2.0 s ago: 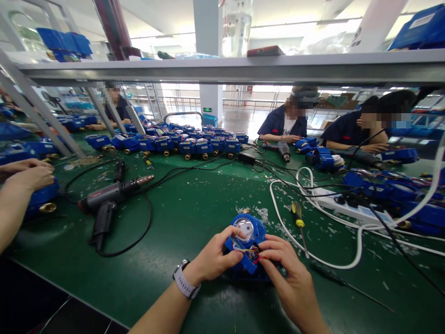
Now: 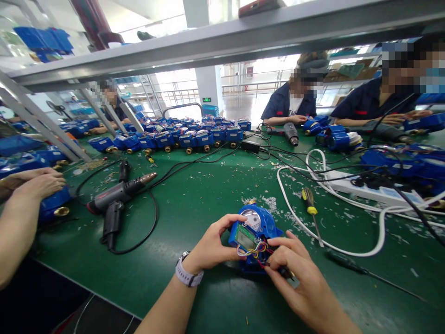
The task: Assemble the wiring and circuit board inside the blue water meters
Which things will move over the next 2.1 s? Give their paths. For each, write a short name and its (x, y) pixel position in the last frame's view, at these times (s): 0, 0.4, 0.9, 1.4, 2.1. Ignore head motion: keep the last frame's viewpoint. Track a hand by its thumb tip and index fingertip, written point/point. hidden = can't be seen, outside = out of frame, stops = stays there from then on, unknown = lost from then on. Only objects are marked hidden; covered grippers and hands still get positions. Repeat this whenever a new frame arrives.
left hand: (246, 257)/(245, 220) (246, 255)/(244, 221) (246, 250)/(245, 219) (249, 260)/(251, 224) (270, 280)/(256, 238)
right hand: (279, 263)/(276, 273) (278, 263)/(268, 262) (273, 264)/(267, 259) (275, 258)/(266, 262) (274, 262)/(263, 263)

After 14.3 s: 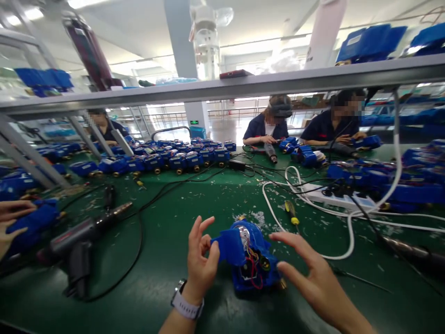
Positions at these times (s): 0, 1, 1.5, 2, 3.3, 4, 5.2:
blue water meter with wired circuit board: (249, 257) (247, 251) (247, 250) (245, 249) (249, 249) (248, 248) (254, 233)
left hand: (215, 240)/(200, 217) (238, 262)/(244, 246) (243, 269)/(244, 251) (242, 264)/(243, 249) (241, 266)/(244, 250) (225, 251)/(233, 246) (239, 253)/(226, 255)
right hand: (286, 256)/(277, 237) (260, 249)/(254, 259) (259, 255)/(252, 249) (259, 254)/(250, 254) (261, 253)/(256, 248) (253, 264)/(245, 273) (250, 252)/(247, 255)

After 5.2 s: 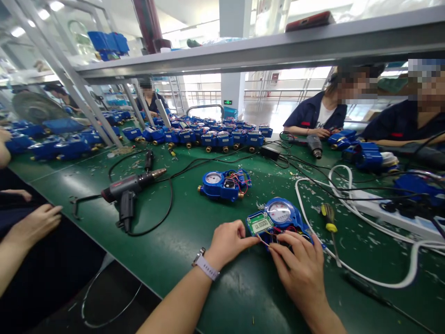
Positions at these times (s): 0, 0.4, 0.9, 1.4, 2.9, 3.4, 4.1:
left hand: (259, 240)/(244, 238) (260, 239)/(263, 240) (255, 235)/(262, 238) (268, 249)/(267, 251) (269, 249)/(272, 247) (265, 246)/(264, 251) (265, 248)/(264, 245)
right hand: (276, 244)/(271, 245) (273, 247)/(263, 244) (276, 242)/(267, 231) (273, 245)/(268, 247) (278, 246)/(273, 250) stops

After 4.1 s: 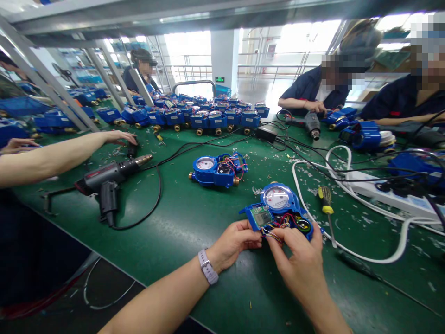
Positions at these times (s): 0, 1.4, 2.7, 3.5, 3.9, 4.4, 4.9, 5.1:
left hand: (264, 238)/(262, 234) (268, 256)/(253, 264) (281, 250)/(280, 255) (281, 252)/(278, 255) (279, 250)/(278, 253) (280, 251)/(277, 254) (280, 253)/(278, 250) (282, 249)/(277, 248)
right hand: (276, 235)/(272, 238) (279, 237)/(275, 240) (293, 247)/(284, 248) (299, 248)/(286, 250) (294, 249)/(286, 252) (305, 247)/(295, 252) (296, 247)/(285, 250) (295, 247)/(286, 250)

